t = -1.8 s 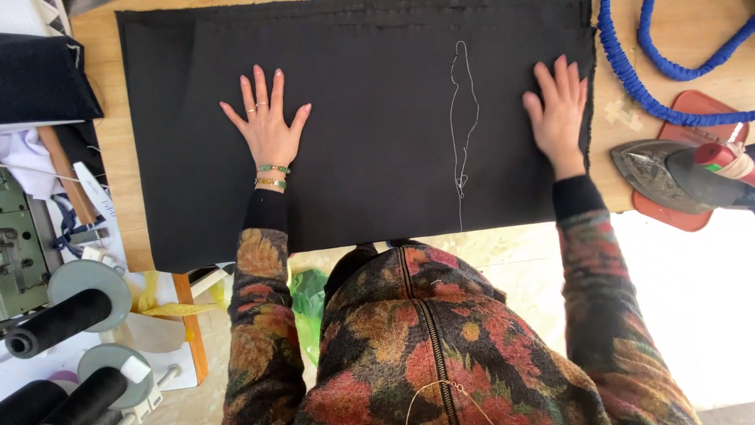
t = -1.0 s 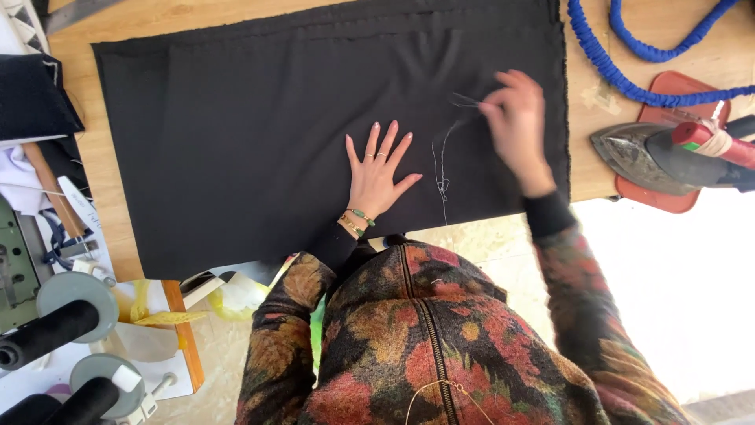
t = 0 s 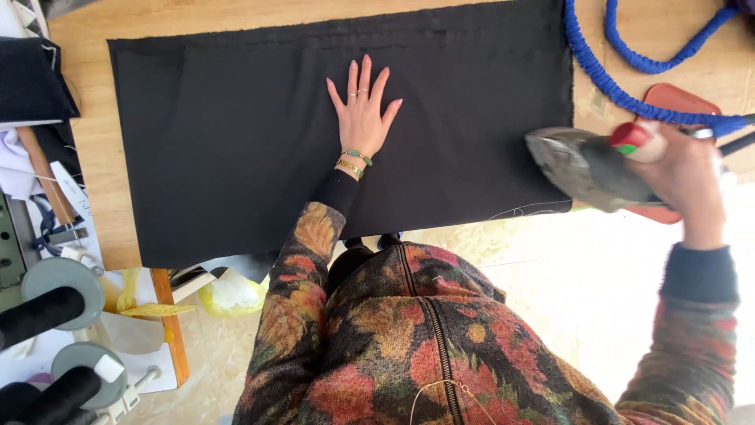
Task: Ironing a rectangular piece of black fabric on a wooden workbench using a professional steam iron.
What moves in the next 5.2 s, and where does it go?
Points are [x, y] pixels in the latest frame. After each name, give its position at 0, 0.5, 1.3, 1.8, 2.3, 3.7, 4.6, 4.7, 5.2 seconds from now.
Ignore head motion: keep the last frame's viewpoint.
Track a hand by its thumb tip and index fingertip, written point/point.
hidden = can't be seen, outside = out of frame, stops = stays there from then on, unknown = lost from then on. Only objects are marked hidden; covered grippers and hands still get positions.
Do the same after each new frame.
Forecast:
steam iron with red handle and blue hose: [599, 168] [500, 144] [471, 51] [490, 127] [528, 79] [395, 53] [335, 123] [322, 101] [301, 60]
left hand: [401, 95]/[388, 65] [373, 111]/[360, 77] [341, 140]/[315, 109] [371, 157]/[351, 123] [369, 158]/[350, 125] [252, 158]/[219, 141] [182, 161]/[147, 152] [187, 162]/[150, 153] [221, 166]/[185, 149]
right hand: [622, 155]/[648, 133] [488, 138]/[528, 131] [462, 7]/outside [481, 120]/[522, 108] [519, 56]/[562, 44] [383, 6]/outside [318, 118]/[354, 102] [309, 89]/[343, 67] [287, 27]/[325, 6]

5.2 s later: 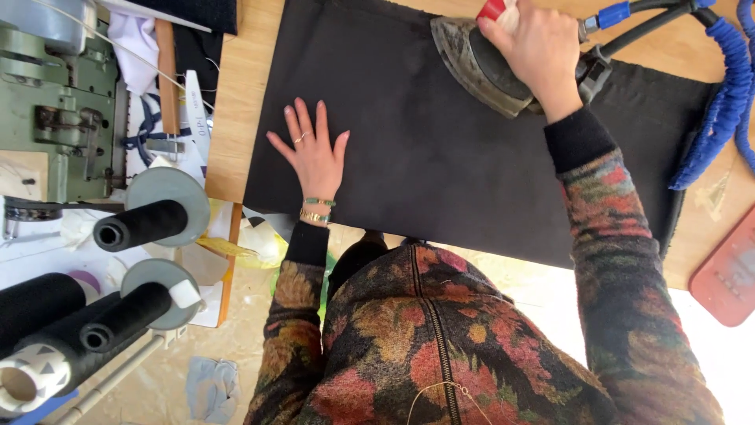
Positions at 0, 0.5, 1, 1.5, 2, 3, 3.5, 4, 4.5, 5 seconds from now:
steam iron with red handle and blue hose: [490, 61] [461, 147] [463, 70] [466, 82] [482, 66] [476, 159] [387, 69] [370, 85] [354, 102] [377, 67]
left hand: [346, 130]/[320, 102] [316, 44]/[304, 19] [320, 48]/[294, 22] [382, 103]/[365, 68] [382, 104]/[365, 69] [369, 98]/[354, 69] [342, 132]/[326, 111] [323, 127]/[297, 104] [294, 108]/[279, 95] [295, 41]/[282, 43]
right hand: [477, 22]/[523, 16] [441, 138]/[481, 131] [449, 33]/[491, 36] [453, 50]/[496, 58] [467, 29]/[512, 36] [455, 156]/[494, 144] [361, 36]/[403, 29] unknown

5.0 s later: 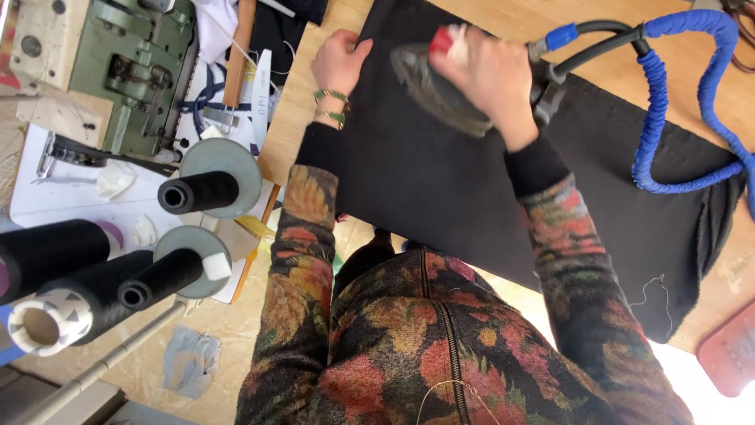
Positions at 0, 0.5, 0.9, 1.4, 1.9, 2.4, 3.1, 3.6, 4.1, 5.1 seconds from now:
steam iron with red handle and blue hose: [451, 85] [438, 129] [432, 46] [399, 139] [437, 178] [503, 101] [520, 190] [584, 130] [571, 252] [632, 276]
left hand: [369, 42]/[355, 41] [360, 29]/[356, 31] [357, 106]/[353, 105] [339, 162]/[340, 154] [370, 160]/[366, 144] [404, 172]/[392, 138] [428, 171]/[414, 137] [429, 168]/[414, 135] [438, 159]/[435, 126] [432, 158]/[446, 119]
right hand: [431, 56]/[471, 45] [416, 116]/[456, 108] [402, 18]/[443, 6] [373, 137]/[407, 122] [403, 183]/[438, 169] [485, 67]/[524, 54] [480, 188]/[517, 182] [562, 95]/[598, 84] [513, 256]/[550, 260] [579, 278]/[622, 278]

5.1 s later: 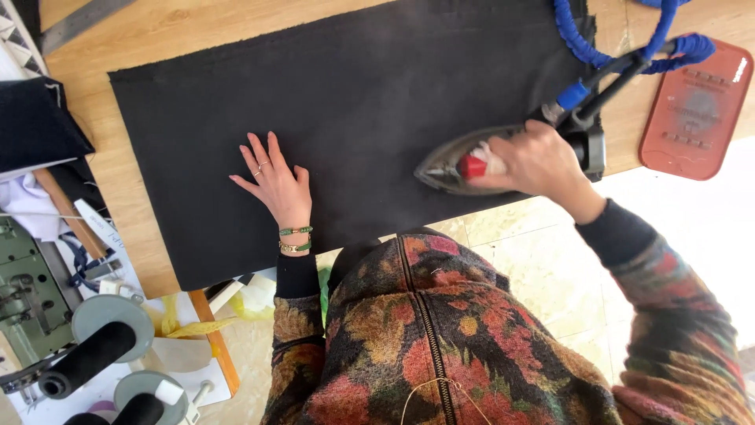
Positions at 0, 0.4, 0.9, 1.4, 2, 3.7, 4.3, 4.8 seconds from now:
steam iron with red handle and blue hose: [490, 162] [542, 101] [553, 76] [552, 112] [672, 120] [676, 120] [676, 120] [665, 120]
rectangular black fabric: [368, 130] [368, 130] [368, 130] [368, 130] [368, 130] [321, 39] [331, 91] [331, 91]
left hand: [292, 172]/[269, 136] [289, 172]/[282, 135] [285, 171]/[281, 135] [327, 150]/[296, 127] [273, 134]/[269, 118] [162, 25]/outside [241, 170]/[194, 150] [441, 160]/[428, 124]
right hand: [470, 186]/[506, 159] [528, 98]/[568, 76] [538, 66]/[580, 43] [555, 99]/[576, 95] [690, 106]/[702, 81] outside [526, 125]/[550, 96] [690, 107]/[728, 65]

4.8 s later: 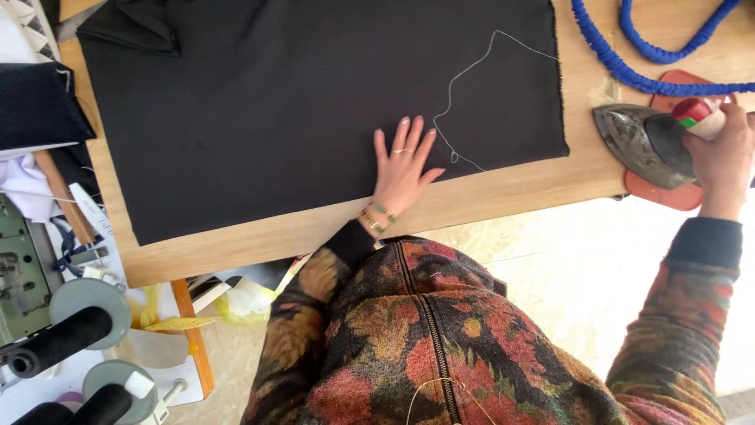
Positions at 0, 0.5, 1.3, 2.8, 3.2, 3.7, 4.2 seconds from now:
loose white thread: [460, 77] [486, 89] [564, 119] [275, 182] [317, 228] [163, 221] outside
left hand: [443, 167]/[432, 130] [462, 154]/[469, 144] [545, 207]/[529, 168] [127, 198]/[135, 194] [348, 216]/[345, 215] [195, 191]/[198, 202] outside
right hand: [685, 135]/[723, 97] [690, 89]/[716, 57] [441, 216]/[429, 208] [576, 152]/[534, 163] [337, 254]/[337, 267] [361, 164]/[354, 151] [304, 246]/[290, 229]

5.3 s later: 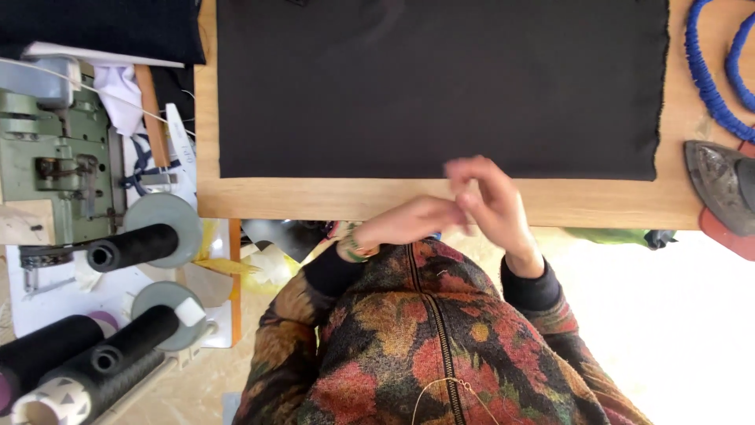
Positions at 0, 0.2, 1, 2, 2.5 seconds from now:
loose white thread: [376, 177] [420, 185] [503, 118] [279, 202] hidden
left hand: [464, 219]/[479, 224] [388, 160]/[423, 171] [379, 195]/[379, 170] [266, 223]/[271, 223] [291, 260]/[253, 224]
right hand: [455, 193]/[449, 170] [438, 226]/[425, 183] [518, 95]/[529, 104] [628, 120]/[651, 90] [742, 178]/[744, 188]

